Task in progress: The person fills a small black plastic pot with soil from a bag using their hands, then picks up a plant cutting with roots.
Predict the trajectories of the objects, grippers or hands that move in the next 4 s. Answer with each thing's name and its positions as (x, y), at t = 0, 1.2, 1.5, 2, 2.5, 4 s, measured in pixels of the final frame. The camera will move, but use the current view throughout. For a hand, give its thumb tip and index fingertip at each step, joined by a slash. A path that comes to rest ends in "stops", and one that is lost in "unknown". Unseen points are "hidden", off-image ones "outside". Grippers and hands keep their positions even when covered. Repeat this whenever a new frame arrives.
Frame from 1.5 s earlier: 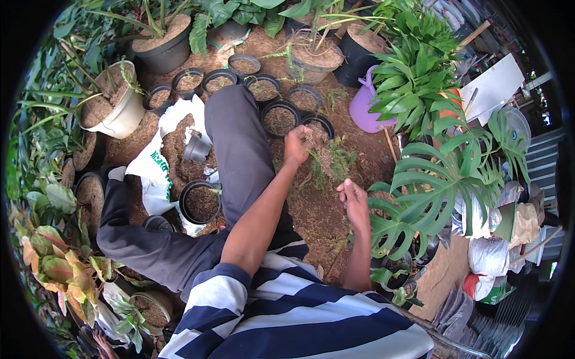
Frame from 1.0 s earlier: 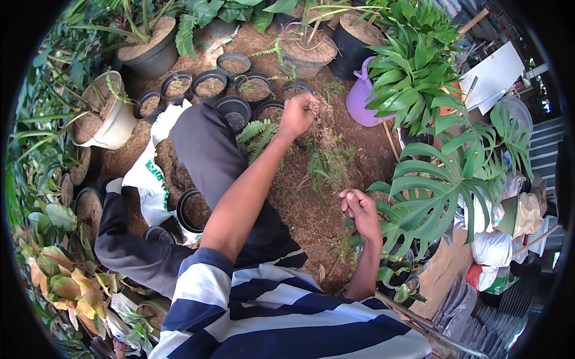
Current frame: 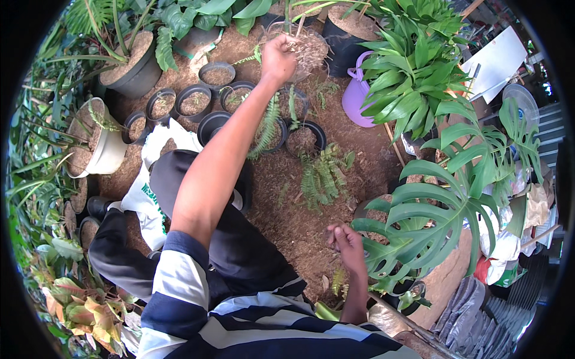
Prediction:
yellow-green fern cutting with roots: (339, 256) (362, 172) (350, 149) (226, 86) (139, 112) (150, 142)
green fern clump with root ball: (280, 90) (296, 186) stops
left hand: (295, 55)/(300, 45) (341, 140)/(341, 132) (341, 143)/(348, 123) (226, 93)/(223, 82) (107, 130)/(111, 128) (132, 179)/(132, 176)
right hand: (337, 227)/(330, 227) (382, 153)/(370, 147) (368, 123)/(351, 116) (207, 79)/(233, 61) (140, 127)/(122, 118) (166, 149)/(152, 143)

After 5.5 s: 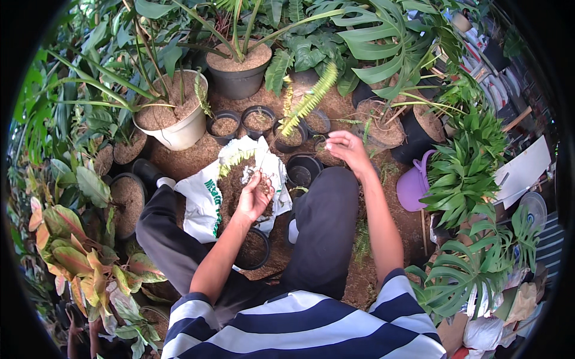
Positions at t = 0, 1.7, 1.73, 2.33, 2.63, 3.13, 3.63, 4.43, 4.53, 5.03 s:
yellow-green fern cutting with roots: (265, 157) (283, 185) (286, 185) (283, 187) (298, 173) (300, 177) (296, 178) (281, 177) (276, 177) (228, 167)
left hand: (257, 174)/(262, 171) (276, 185)/(280, 182) (276, 185)/(281, 183) (277, 187)/(280, 182) (280, 198)/(281, 191) (277, 217)/(282, 209) (276, 216)/(279, 208) (266, 202)/(269, 201) (264, 203)/(268, 201) (253, 193)/(253, 192)
right hand: (330, 146)/(331, 135) (381, 152)/(393, 145) (382, 154)/(396, 147) (287, 186)/(286, 173) (284, 185)/(281, 177) (289, 190)/(286, 187) (281, 193)/(280, 193) (284, 191)/(281, 187) (280, 196)/(277, 190) (260, 208)/(256, 197)

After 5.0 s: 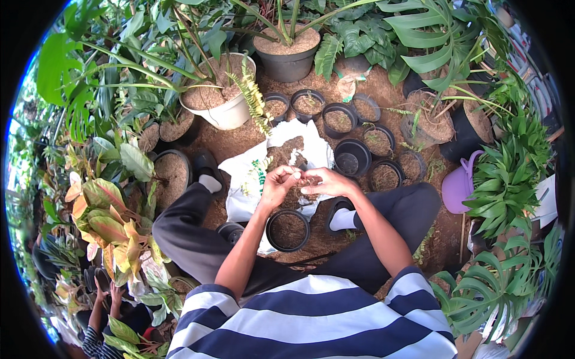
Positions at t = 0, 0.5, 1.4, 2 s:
yellow-green fern cutting with roots: (274, 148) (244, 196) (279, 214) (287, 213)
left hand: (297, 176)/(297, 174) (276, 210)/(276, 209) (285, 227)/(283, 224) (286, 229)/(284, 228)
right hand: (303, 192)/(301, 180) (286, 214)/(285, 211) (306, 243)/(302, 232) (299, 245)/(299, 237)

